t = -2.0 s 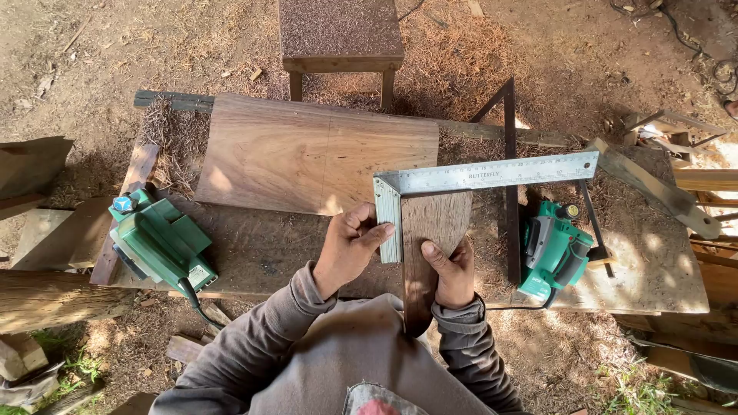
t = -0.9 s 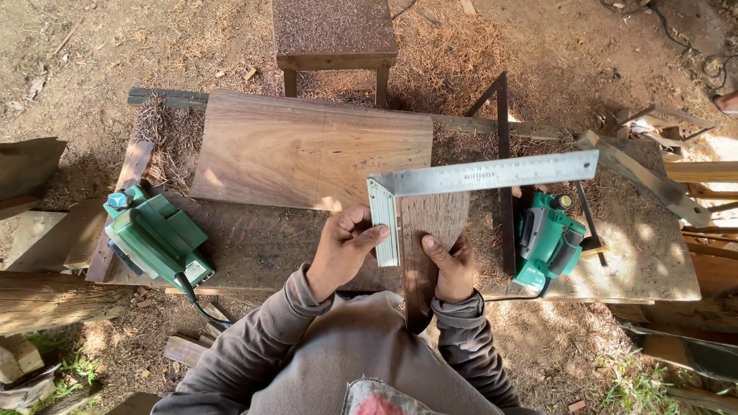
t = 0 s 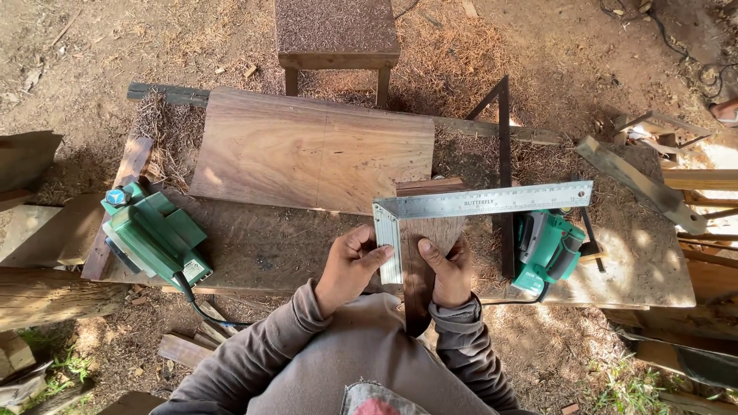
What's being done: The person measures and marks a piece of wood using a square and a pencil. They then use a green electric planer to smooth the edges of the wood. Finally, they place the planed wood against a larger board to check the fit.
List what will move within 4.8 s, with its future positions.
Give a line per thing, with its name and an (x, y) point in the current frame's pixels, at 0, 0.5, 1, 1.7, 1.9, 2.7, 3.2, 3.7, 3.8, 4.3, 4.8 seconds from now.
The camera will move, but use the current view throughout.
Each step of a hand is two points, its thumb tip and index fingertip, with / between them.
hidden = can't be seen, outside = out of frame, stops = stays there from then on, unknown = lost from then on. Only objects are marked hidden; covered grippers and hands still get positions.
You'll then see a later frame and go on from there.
metal try square: (459, 203) (462, 204) (465, 203) (469, 201) (437, 175) (308, 179) (368, 159) (452, 190) (432, 176) (345, 181) (351, 180)
shaped dark wood piece: (424, 233) (425, 234) (422, 236) (427, 243) (405, 227) (380, 167) (371, 182) (371, 182) (371, 182) (371, 182) (359, 206)
shaped dark wood piece: (427, 183) (427, 182) (424, 183) (429, 184) (397, 170) hidden hidden hidden hidden hidden hidden
pencil: hidden hidden hidden hidden hidden (413, 218) (413, 218) (406, 249) (403, 253) (324, 234) (341, 233)
left hand: (390, 249)/(393, 247) (393, 250)/(392, 248) (393, 247)/(393, 244) (400, 247)/(404, 238) (383, 234)/(385, 222) (309, 238)/(311, 238) (363, 224)/(361, 220) (395, 253)/(394, 245) (383, 257)/(385, 247) (339, 239)/(343, 244) (353, 237)/(357, 241)
right hand: (424, 243)/(428, 222) (427, 242)/(430, 220) (424, 237)/(430, 215) (445, 220)/(443, 198) (417, 196)/(412, 186) (372, 170)/(389, 155) (373, 241)/(369, 213) (431, 257)/(438, 237) (419, 246)/(424, 228) (361, 243)/(358, 227) (348, 243)/(351, 185)

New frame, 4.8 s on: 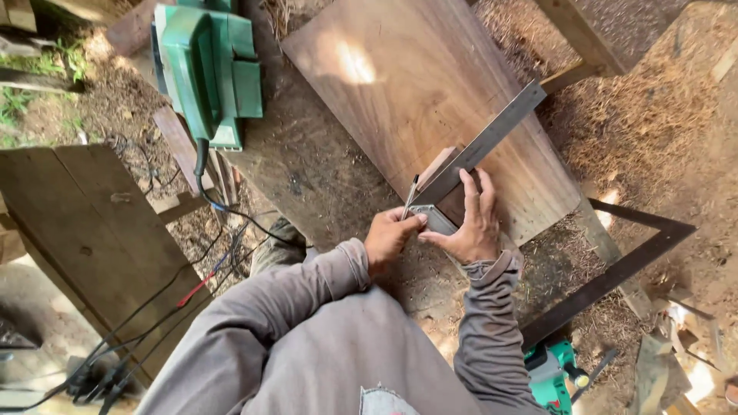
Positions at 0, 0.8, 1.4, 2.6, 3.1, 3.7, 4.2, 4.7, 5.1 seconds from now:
metal try square: (468, 156) (470, 147) (475, 140) (477, 139) (478, 144) (474, 148) (372, 126) (461, 155) (460, 147)
shaped dark wood piece: (459, 202) (471, 191) (478, 183) (481, 187) (482, 191) (479, 188) (489, 189) (541, 182) (541, 182)
pencil: (409, 198) (409, 194) (401, 173) (422, 182) (434, 179) (407, 192) (322, 184) (399, 193) (395, 192)
left hand: (422, 217)/(424, 223) (423, 212)/(424, 224) (420, 172)/(421, 163) (435, 182)/(445, 165) (452, 180)/(455, 164) (424, 207)/(424, 212) (345, 190)/(345, 202) (415, 205)/(414, 211) (415, 202)/(417, 207)
right hand: (420, 239)/(468, 171) (424, 224)/(453, 170) (435, 226)/(453, 169) (437, 227)/(454, 170) (434, 233)/(454, 175) (434, 233)/(461, 174) (468, 212)/(511, 180) (454, 213)/(503, 169) (425, 223)/(443, 172)

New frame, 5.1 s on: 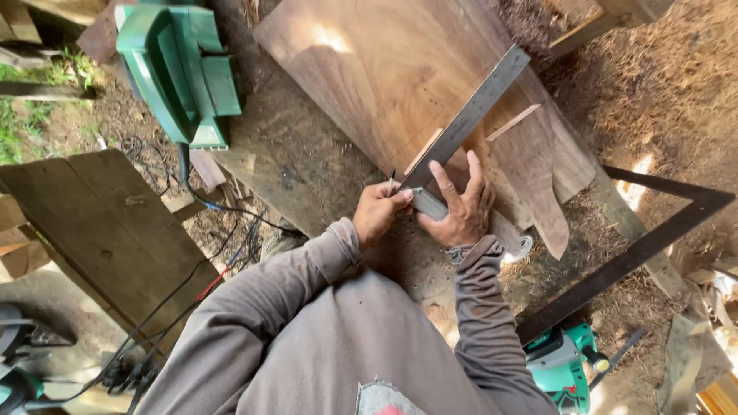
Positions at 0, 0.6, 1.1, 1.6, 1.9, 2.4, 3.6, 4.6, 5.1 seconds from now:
metal try square: (453, 136) (455, 133) (454, 133) (458, 128) (457, 130) (459, 130) (364, 120) (379, 97) (379, 97)
shaped dark wood piece: (529, 169) (529, 169) (529, 169) (529, 169) (529, 169) (529, 169) (529, 169) (529, 169) (411, 184)
shaped dark wood piece: (452, 179) (464, 176) (464, 177) (465, 172) (464, 175) (463, 178) (445, 183) (347, 253) (326, 260)
pencil: (391, 184) (402, 171) (414, 154) (420, 150) (419, 150) (394, 191) (390, 235) (390, 235) hidden
left hand: (411, 194)/(413, 199) (384, 185)/(385, 195) (426, 154)/(432, 138) (429, 155)/(436, 137) (430, 154)/(435, 137) (405, 187)/(406, 181) (342, 184)/(343, 189) (347, 211)/(350, 193) (347, 217)/(342, 199)
right hand: (420, 215)/(434, 163) (420, 215)/(434, 164) (412, 213)/(433, 165) (415, 209)/(433, 164) (413, 211)/(432, 166) (416, 211)/(435, 163) (431, 192)/(475, 149) (465, 147)/(529, 119) (409, 198)/(451, 155)

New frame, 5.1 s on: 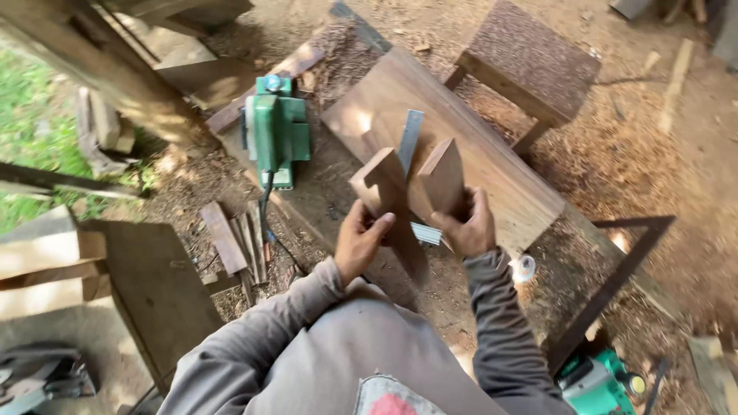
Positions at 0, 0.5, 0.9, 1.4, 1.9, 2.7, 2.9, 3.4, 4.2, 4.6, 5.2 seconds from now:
shaped dark wood piece: (441, 190) (401, 219) (412, 232) (380, 237) (357, 232) (300, 168) (293, 158) (307, 166) (262, 145) (245, 139) (242, 132)
shaped dark wood piece: (390, 207) (378, 198) (418, 185) (398, 197) (381, 209) (320, 152) (313, 143) (324, 152) (272, 133) (256, 135) (254, 131)
green electric planer with blue knob: (274, 131) (274, 131) (274, 131) (274, 131) (298, 116) (184, 290) (189, 292) (192, 282) (184, 276) (214, 270) (221, 263)
left hand: (390, 215)/(386, 205) (403, 229)/(391, 207) (405, 240)/(404, 212) (329, 180)/(301, 162) (316, 123)/(293, 106) (179, 285)/(187, 290) (177, 287)/(188, 297) (193, 278)/(201, 286) (188, 273)/(196, 277) (216, 262)/(225, 270) (221, 256)/(233, 267)
right hand: (435, 210)/(463, 190) (391, 248)/(419, 214) (413, 248)/(415, 218) (380, 243)/(402, 212) (359, 248)/(390, 221) (311, 182)/(331, 160) (307, 174)/(329, 151) (309, 176)/(338, 159) (277, 158)/(278, 127) (262, 156)/(255, 128) (258, 155)/(257, 123)

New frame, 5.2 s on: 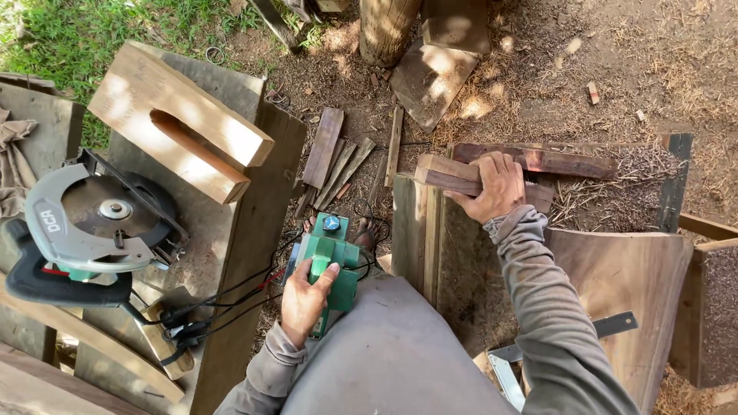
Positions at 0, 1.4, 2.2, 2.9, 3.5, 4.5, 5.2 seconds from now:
shaped dark wood piece: (467, 187) (476, 184) (476, 187) (471, 195) (470, 193) (491, 180) (491, 180)
shaped dark wood piece: (466, 172) (475, 167) (475, 171) (471, 181) (470, 179) (495, 165) (495, 165)
green electric planer with blue knob: (326, 265) (311, 271) (324, 274) (329, 282) (333, 283) (317, 279) (308, 270)
left hand: (335, 268)/(330, 273) (328, 270)/(324, 275) (337, 274)/(335, 275) (331, 275)/(329, 284) (338, 274)/(334, 282) (318, 268)/(317, 277) (315, 260)/(313, 269)
right hand: (445, 195)/(476, 169) (452, 191)/(485, 160) (459, 194)/(484, 165) (451, 203)/(478, 174) (451, 201)/(479, 173) (512, 193)/(519, 194) (537, 160)/(523, 208)

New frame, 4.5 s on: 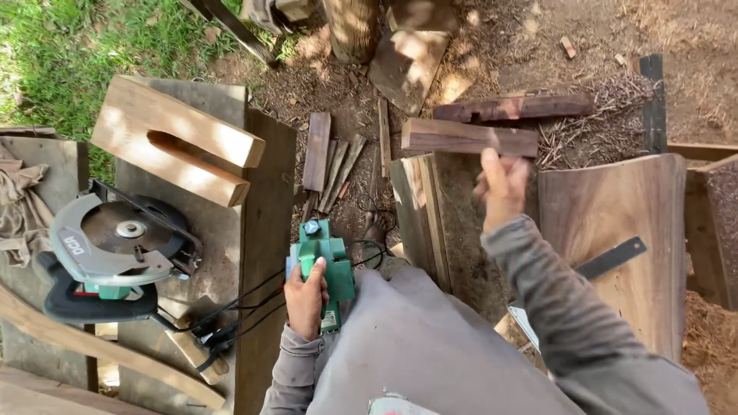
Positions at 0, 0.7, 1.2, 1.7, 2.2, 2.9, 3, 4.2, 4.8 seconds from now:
shaped dark wood piece: (470, 144) (470, 144) (465, 142) (479, 147) (488, 158) (545, 179) (583, 218) (600, 338) (568, 366)
shaped dark wood piece: (470, 130) (470, 130) (464, 126) (433, 152) (425, 163) (548, 162) (586, 204) (612, 328) (577, 359)
green electric planer with blue knob: (319, 270) (311, 264) (297, 261) (295, 261) (310, 268) (337, 272) (352, 267) (502, 266) (502, 266)
left hand: (320, 261)/(321, 271) (317, 255)/(317, 264) (302, 252)/(303, 262) (298, 252)/(297, 263) (304, 258)/(306, 268) (328, 273)/(327, 281) (342, 268)/(341, 268) (515, 362)/(542, 334) (484, 383)/(517, 371)
right hand: (489, 151)/(502, 156) (507, 116)/(510, 169) (484, 112)/(473, 132) (488, 150)/(483, 140) (482, 167)/(486, 152) (552, 200)/(529, 190) (585, 232)/(568, 200) (579, 329)/(563, 291) (608, 357)/(585, 314)

